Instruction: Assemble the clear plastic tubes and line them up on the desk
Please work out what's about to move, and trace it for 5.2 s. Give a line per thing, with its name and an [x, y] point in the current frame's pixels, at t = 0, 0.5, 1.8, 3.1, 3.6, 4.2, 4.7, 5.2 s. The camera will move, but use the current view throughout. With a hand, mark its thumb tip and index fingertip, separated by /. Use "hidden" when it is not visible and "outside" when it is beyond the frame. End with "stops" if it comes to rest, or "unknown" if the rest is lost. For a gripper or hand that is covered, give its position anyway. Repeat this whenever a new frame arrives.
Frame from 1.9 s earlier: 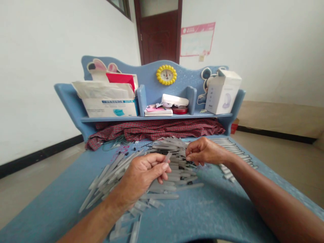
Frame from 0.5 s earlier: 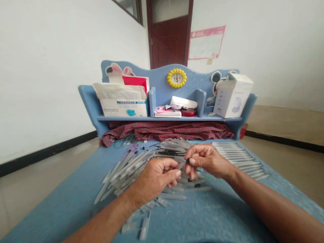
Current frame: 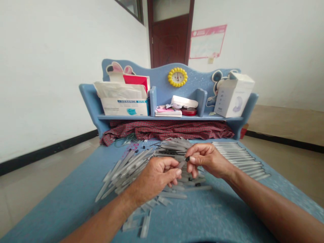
clear plastic pen tube: [179, 167] [179, 168] [178, 170] [178, 172] [179, 172] [179, 170] [170, 162] [162, 164]
small black pen plug: [187, 159] [186, 161] [185, 166] hidden hidden hidden hidden hidden
left hand: [182, 172]/[183, 175] [184, 173]/[184, 179] [177, 176]/[176, 183] [178, 176]/[176, 183] [178, 177]/[176, 183] [178, 174]/[177, 181] [176, 162]/[174, 163] [172, 156]/[168, 157]
right hand: [190, 162]/[186, 159] [189, 163]/[185, 161] [185, 167]/[188, 171] [184, 167]/[192, 175] [184, 171]/[190, 174] [185, 162]/[194, 170] [194, 155]/[198, 158] [204, 165]/[203, 168]

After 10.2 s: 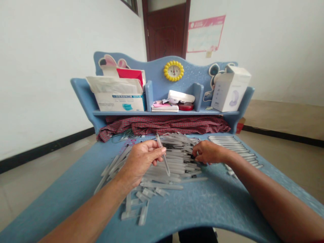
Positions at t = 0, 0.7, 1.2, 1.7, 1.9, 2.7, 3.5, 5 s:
right hand: [199, 160]/[196, 161] [200, 159]/[197, 161] [200, 160]/[197, 161] [199, 161]/[197, 162] [199, 161]/[197, 163] [200, 168]/[200, 170] [201, 175]/[194, 180] [180, 191]/[182, 196]

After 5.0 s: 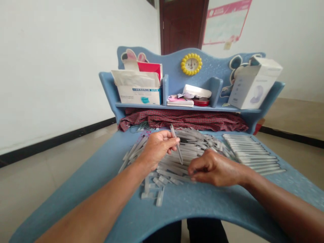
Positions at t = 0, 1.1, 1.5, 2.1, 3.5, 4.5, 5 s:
clear plastic pen tube: [177, 144] [174, 143] [175, 144] [177, 147] [184, 151] [223, 157] [254, 167]
clear pen cap: [160, 197] hidden hidden [185, 171] [192, 172] [220, 171] hidden
left hand: [181, 140]/[179, 143] [178, 139]/[176, 142] [178, 140]/[177, 142] [180, 139]/[178, 143] [190, 145]/[186, 147] [201, 152]/[195, 165] [200, 156]/[193, 164]
right hand: [195, 180]/[196, 184] [169, 204]/[172, 204] [171, 200]/[179, 200] [188, 174]/[191, 186] [194, 173]/[191, 177] [230, 166]/[221, 164] [265, 161]/[256, 163]

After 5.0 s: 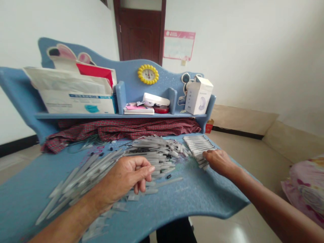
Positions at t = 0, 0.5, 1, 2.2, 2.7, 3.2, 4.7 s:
left hand: [158, 167]/[152, 178] [152, 167]/[147, 176] [152, 179]/[148, 183] [149, 181]/[150, 185] [146, 169]/[149, 170] [148, 170]/[150, 171] [151, 170]/[152, 175]
right hand: [212, 157]/[207, 160] [214, 158]/[207, 160] [175, 188]/[179, 191] [177, 154]/[175, 158] [176, 153]/[173, 156] [176, 157]/[171, 160] [164, 158]/[163, 157]

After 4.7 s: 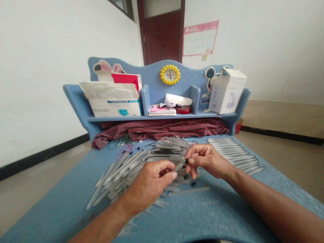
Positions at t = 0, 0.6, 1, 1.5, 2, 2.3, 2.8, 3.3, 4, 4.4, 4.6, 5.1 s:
clear plastic pen tube: [177, 169] hidden hidden hidden [171, 164] [171, 165] [175, 165] [171, 168] [174, 167] [167, 178] [167, 178] [167, 175]
thin black ink refill: hidden hidden hidden [197, 152] [193, 151] [192, 152] [185, 156] hidden hidden hidden hidden hidden
small black pen plug: hidden hidden hidden hidden hidden hidden hidden hidden [188, 159] [178, 174] [177, 174] [177, 171]
left hand: [176, 174]/[177, 178] [176, 173]/[176, 175] [175, 173]/[176, 176] [173, 170]/[174, 174] [171, 168]/[172, 171] [172, 170]/[173, 174] [177, 170]/[178, 172] [177, 168]/[178, 167] [178, 171]/[179, 172] [179, 168]/[179, 167] [178, 170]/[176, 165] [178, 169]/[176, 163]
right hand: [189, 162]/[188, 160] [205, 164]/[202, 166] [201, 164]/[198, 167] [206, 151]/[207, 154] [210, 142]/[214, 145] [209, 143]/[212, 147] [190, 157]/[188, 158] [201, 164]/[199, 166] [189, 164]/[190, 159] [180, 176]/[180, 174] [178, 177]/[178, 175] [179, 176]/[175, 176]

